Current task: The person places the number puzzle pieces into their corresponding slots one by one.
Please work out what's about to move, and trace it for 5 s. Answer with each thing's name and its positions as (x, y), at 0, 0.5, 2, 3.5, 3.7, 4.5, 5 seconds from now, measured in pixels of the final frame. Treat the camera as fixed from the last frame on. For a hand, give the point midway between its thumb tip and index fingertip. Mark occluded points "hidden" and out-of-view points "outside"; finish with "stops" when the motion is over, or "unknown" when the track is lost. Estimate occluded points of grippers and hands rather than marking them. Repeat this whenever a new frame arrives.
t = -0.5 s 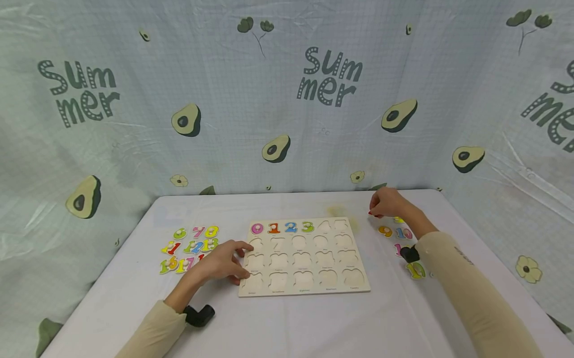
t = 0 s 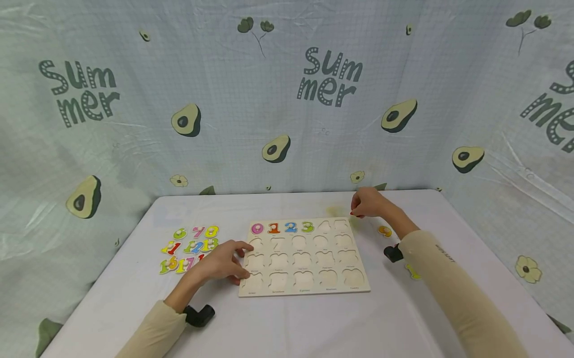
red number 4 puzzle piece: (357, 216) (336, 217) (325, 228) stops
right hand: (350, 213) (331, 215) (317, 227) (318, 221) (321, 218) (365, 205) (387, 210)

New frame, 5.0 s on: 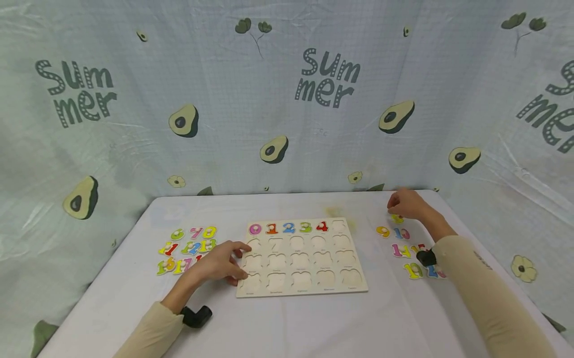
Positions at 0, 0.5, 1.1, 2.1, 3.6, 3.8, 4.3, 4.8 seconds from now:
yellow number 5 puzzle piece: (396, 218) (396, 219) (395, 219) (378, 212) (339, 224) stops
right hand: (385, 211) (391, 218) (391, 217) (374, 212) (336, 222) stops

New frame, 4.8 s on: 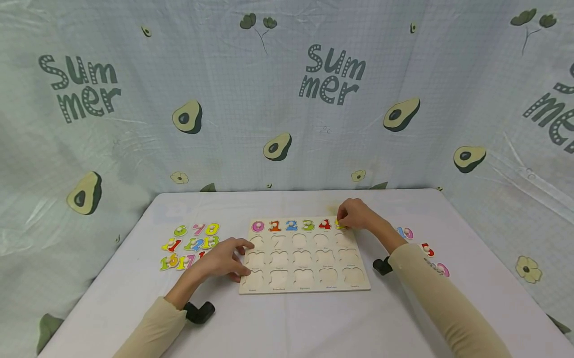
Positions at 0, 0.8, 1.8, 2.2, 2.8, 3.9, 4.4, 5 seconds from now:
green number 6 puzzle piece: (180, 231) (180, 231) (180, 231) (180, 231) (180, 231) (181, 231) (182, 231) (191, 224)
left hand: (248, 261) (249, 261) (249, 258) (232, 239) (178, 222) (179, 231) (179, 231) (188, 224)
right hand: (336, 222) (336, 220) (351, 260) stops

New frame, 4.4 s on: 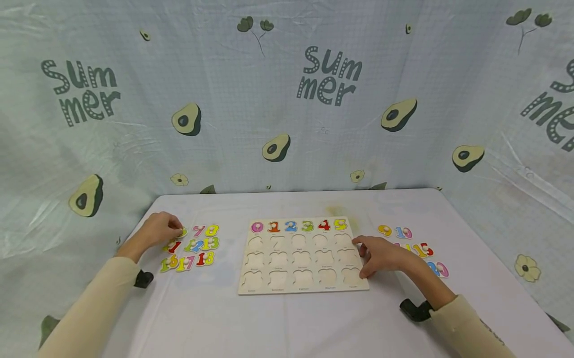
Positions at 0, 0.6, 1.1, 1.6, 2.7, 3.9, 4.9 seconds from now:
green number 6 puzzle piece: (181, 232) (190, 225) (218, 226) (236, 232) (257, 241) stops
left hand: (179, 232) (187, 225) (213, 226) (232, 232) (252, 240) stops

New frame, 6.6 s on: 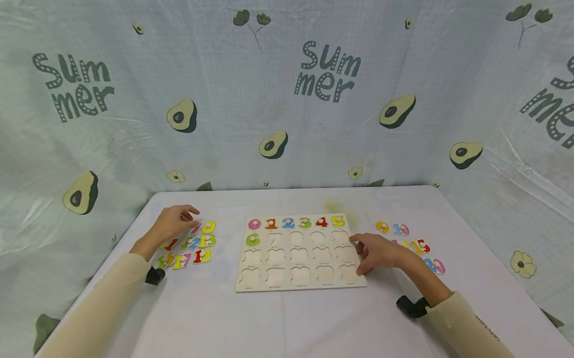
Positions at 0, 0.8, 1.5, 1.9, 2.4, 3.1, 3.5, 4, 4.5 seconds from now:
pink number 7 puzzle piece: (195, 228) (195, 228) (196, 228) (197, 225) (204, 220) (225, 220) (234, 223) (247, 226) (258, 229)
left hand: (196, 219) (197, 225) (196, 225) (195, 223) (202, 220) (222, 221) (232, 223) (246, 226) (256, 229)

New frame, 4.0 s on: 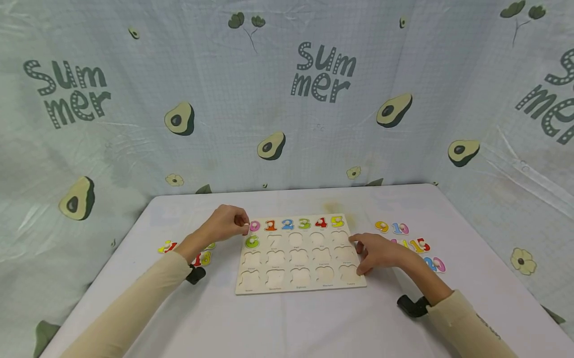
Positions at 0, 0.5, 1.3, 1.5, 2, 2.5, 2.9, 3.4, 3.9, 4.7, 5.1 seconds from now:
pink number 7 puzzle piece: (246, 228) (256, 231) (271, 236) (274, 240) stops
left hand: (244, 228) (255, 231) (270, 237) (272, 238) (274, 240) (274, 240) (274, 240) (275, 239) (262, 227) (212, 221) (205, 227)

